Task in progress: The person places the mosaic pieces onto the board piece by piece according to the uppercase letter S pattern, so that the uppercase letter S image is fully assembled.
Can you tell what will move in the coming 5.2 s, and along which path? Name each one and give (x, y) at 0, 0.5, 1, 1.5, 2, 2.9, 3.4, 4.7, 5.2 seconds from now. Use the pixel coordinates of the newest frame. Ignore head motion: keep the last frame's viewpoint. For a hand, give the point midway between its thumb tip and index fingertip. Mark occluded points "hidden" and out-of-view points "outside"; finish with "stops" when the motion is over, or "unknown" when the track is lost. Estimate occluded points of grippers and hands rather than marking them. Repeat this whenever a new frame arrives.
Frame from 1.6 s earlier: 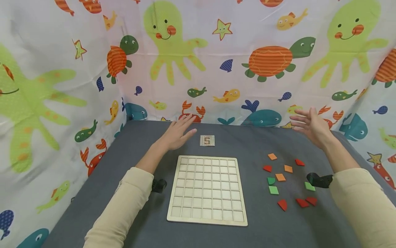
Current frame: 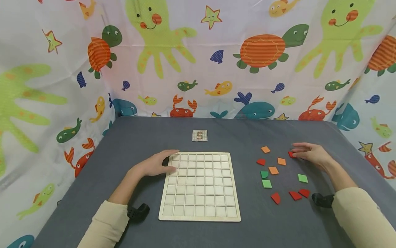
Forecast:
red quarter-circle mosaic tile: (291, 154) (292, 154) (292, 153) (292, 153) (280, 150) (254, 148) (240, 151) (210, 162) (208, 164)
right hand: (292, 149) (289, 151) (288, 153) (289, 151) (277, 147) (254, 145) (240, 148) (210, 160) (208, 162)

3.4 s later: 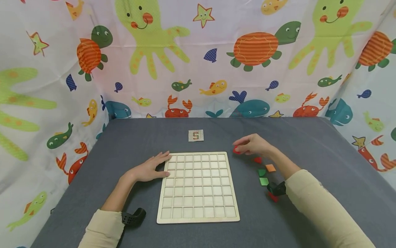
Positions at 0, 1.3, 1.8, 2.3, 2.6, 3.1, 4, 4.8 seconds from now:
red quarter-circle mosaic tile: (236, 150) (206, 163) stops
right hand: (236, 147) (207, 160) (204, 162) (205, 163) (205, 157) (206, 156) (210, 153) (228, 139)

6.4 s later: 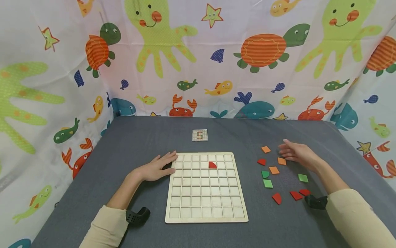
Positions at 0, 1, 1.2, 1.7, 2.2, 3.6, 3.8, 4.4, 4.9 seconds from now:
orange square mosaic tile: (282, 161) (282, 162) (282, 162) (282, 162) (283, 161) (272, 155) (267, 154) (253, 155) (240, 158)
right hand: (281, 144) (280, 158) (280, 159) (278, 160) (279, 160) (270, 154) (265, 153) (251, 153) (238, 157)

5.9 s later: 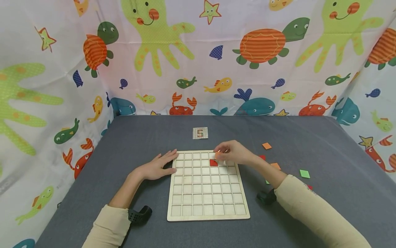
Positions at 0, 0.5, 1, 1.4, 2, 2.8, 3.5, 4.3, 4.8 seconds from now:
orange square mosaic tile: (218, 155) (208, 158) (204, 159) (203, 159) (204, 161) stops
right hand: (217, 155) (208, 157) (204, 159) (203, 159) (203, 160) (204, 159) (209, 148) (241, 138) (252, 142)

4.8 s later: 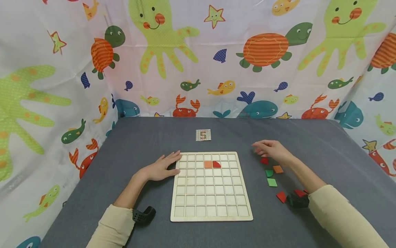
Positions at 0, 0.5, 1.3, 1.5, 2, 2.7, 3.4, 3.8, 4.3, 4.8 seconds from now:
red quarter-circle mosaic tile: (265, 161) (265, 161) (266, 162) (266, 162) (263, 161) (251, 159) (235, 158) (228, 158) (219, 159) (212, 160)
right hand: (255, 144) (261, 151) (264, 160) (264, 161) (264, 158) (251, 155) (236, 154) (228, 155) (220, 156) (214, 157)

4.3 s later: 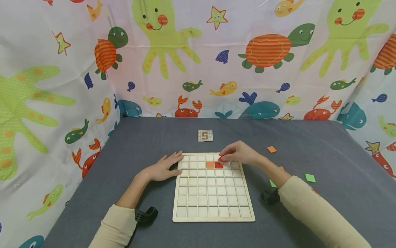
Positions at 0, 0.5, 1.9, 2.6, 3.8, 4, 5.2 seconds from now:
red quarter-circle mosaic tile: (222, 159) (214, 160) (201, 165) stops
right hand: (222, 157) (216, 157) (201, 161) (201, 161) (201, 155) (206, 149) (246, 139)

